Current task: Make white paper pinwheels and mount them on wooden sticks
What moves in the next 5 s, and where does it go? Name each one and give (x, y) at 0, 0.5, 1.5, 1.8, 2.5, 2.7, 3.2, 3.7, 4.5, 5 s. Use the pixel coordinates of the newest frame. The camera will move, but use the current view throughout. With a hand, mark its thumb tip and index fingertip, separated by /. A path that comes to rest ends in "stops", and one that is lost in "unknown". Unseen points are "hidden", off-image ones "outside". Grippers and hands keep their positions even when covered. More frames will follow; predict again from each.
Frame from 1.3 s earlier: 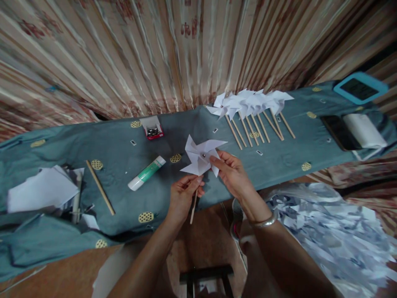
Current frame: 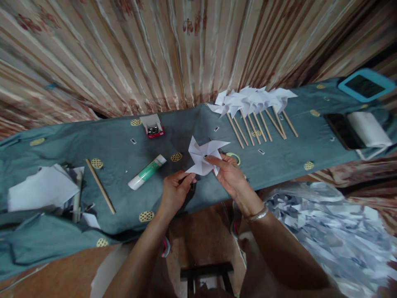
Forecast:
left hand: (196, 174)/(196, 183) (196, 175)/(195, 185) (192, 177)/(193, 185) (194, 177)/(194, 184) (193, 175)/(193, 180) (192, 175)/(193, 176) (193, 178)/(197, 172) (193, 177)/(198, 173) (193, 178)/(196, 175) (192, 179)/(196, 179)
right hand: (205, 158)/(207, 157) (202, 161)/(204, 157) (200, 161)/(201, 158) (203, 160)/(203, 160) (201, 157)/(200, 155) (198, 158)/(199, 154) (201, 157)/(203, 154) stops

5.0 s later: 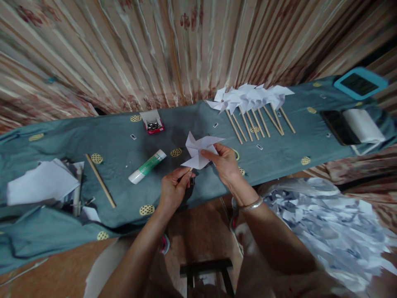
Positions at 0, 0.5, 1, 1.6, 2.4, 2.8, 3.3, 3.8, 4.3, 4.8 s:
wooden stick: (185, 174) (185, 174) (182, 171) (184, 170) (188, 167) (188, 166) (190, 165) (185, 167) stops
left hand: (192, 172)/(196, 173) (192, 171)/(195, 176) (189, 170)/(192, 169) (190, 169)/(193, 166) (189, 168)/(195, 164) (189, 168)/(195, 163) (190, 166)/(196, 164) (191, 165)/(195, 163) (192, 165)/(195, 168) (192, 165)/(197, 168)

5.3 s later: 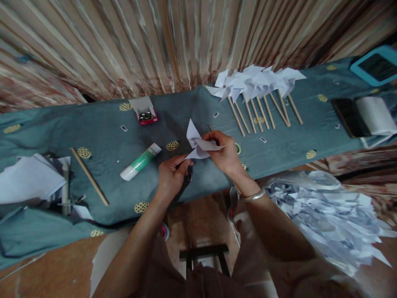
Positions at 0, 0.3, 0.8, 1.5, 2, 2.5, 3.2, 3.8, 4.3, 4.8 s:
white paper pinwheel: (198, 143) (197, 144) (196, 141) (198, 141) (198, 139) (195, 143) (191, 152) (185, 151) (186, 153) (184, 150)
wooden stick: (181, 163) hidden hidden hidden (181, 159) (179, 163) (190, 133) stops
left hand: (189, 160)/(194, 163) (189, 160)/(194, 162) (190, 159)/(193, 164) (190, 160)/(194, 161) (189, 156)/(192, 153) (174, 143)/(182, 141) (193, 155)/(191, 151) (188, 154)/(186, 154) (192, 157)/(189, 153) (193, 155)/(188, 150)
right hand: (202, 146)/(202, 143) (203, 145)/(201, 141) (203, 145)/(201, 140) (204, 143)/(204, 140) (201, 140)/(204, 137) (197, 146)/(199, 140) (191, 155)/(197, 148) (209, 146)/(211, 146) (196, 153)/(195, 153) (195, 153)/(192, 152)

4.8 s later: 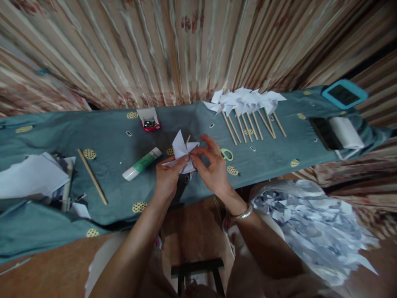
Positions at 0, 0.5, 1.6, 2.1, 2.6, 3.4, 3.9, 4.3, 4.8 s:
left hand: (191, 157)/(187, 154) (194, 157)/(189, 154) (185, 162)/(182, 160) (183, 161)/(180, 159) (185, 160)/(184, 158) (189, 162)/(188, 160) (191, 164)/(189, 162) stops
right hand: (193, 156)/(190, 156) (195, 157)/(194, 157) (198, 160)/(199, 161) (202, 165)/(199, 162) (190, 173)/(188, 173) (190, 166)/(193, 167) stops

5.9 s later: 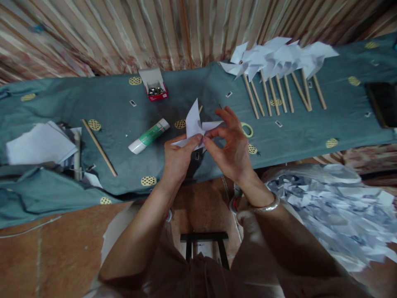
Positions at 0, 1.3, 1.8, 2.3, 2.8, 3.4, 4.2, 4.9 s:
white paper pinwheel: (197, 129) (178, 121) (181, 121) (187, 124) (196, 129) (200, 129) stops
left hand: (203, 134)/(200, 136) (179, 123)/(176, 124) (183, 123)/(180, 121) (188, 126)/(186, 127) (201, 133)/(199, 136) (203, 134)/(200, 137) stops
right hand: (205, 139)/(206, 143) (214, 135)/(209, 136) (207, 142)/(203, 142) (212, 141)/(207, 144) (207, 140)/(203, 140) stops

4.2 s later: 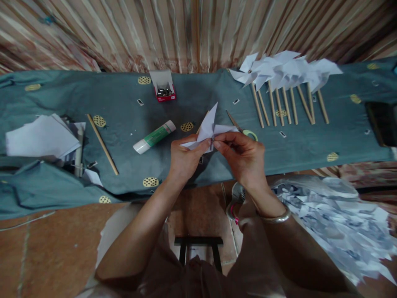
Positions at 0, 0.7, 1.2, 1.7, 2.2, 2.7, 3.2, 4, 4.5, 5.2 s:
white paper pinwheel: (208, 135) (209, 135) (210, 135) (210, 135) (207, 130) (207, 132) (211, 142) (208, 144) (210, 140) (205, 134)
small metal thumbtack: (212, 142) (213, 142) (213, 142) (213, 141) hidden hidden hidden hidden hidden (206, 134)
left hand: (212, 141)/(210, 141) (213, 141)/(209, 144) (212, 141)/(210, 145) (213, 141)/(210, 145) (210, 136)/(207, 140) (212, 136)/(208, 136) (215, 147)/(210, 145) (212, 146)/(209, 143) (213, 143)/(210, 142) (207, 135)/(204, 131)
right hand: (215, 144)/(214, 143) (215, 145)/(214, 145) (215, 145)/(214, 144) (214, 143)/(216, 144) (214, 137)/(216, 138) (214, 136)/(234, 113) (217, 147)/(218, 139) (210, 147)/(213, 142) (212, 143)/(214, 138) (223, 137)/(230, 121)

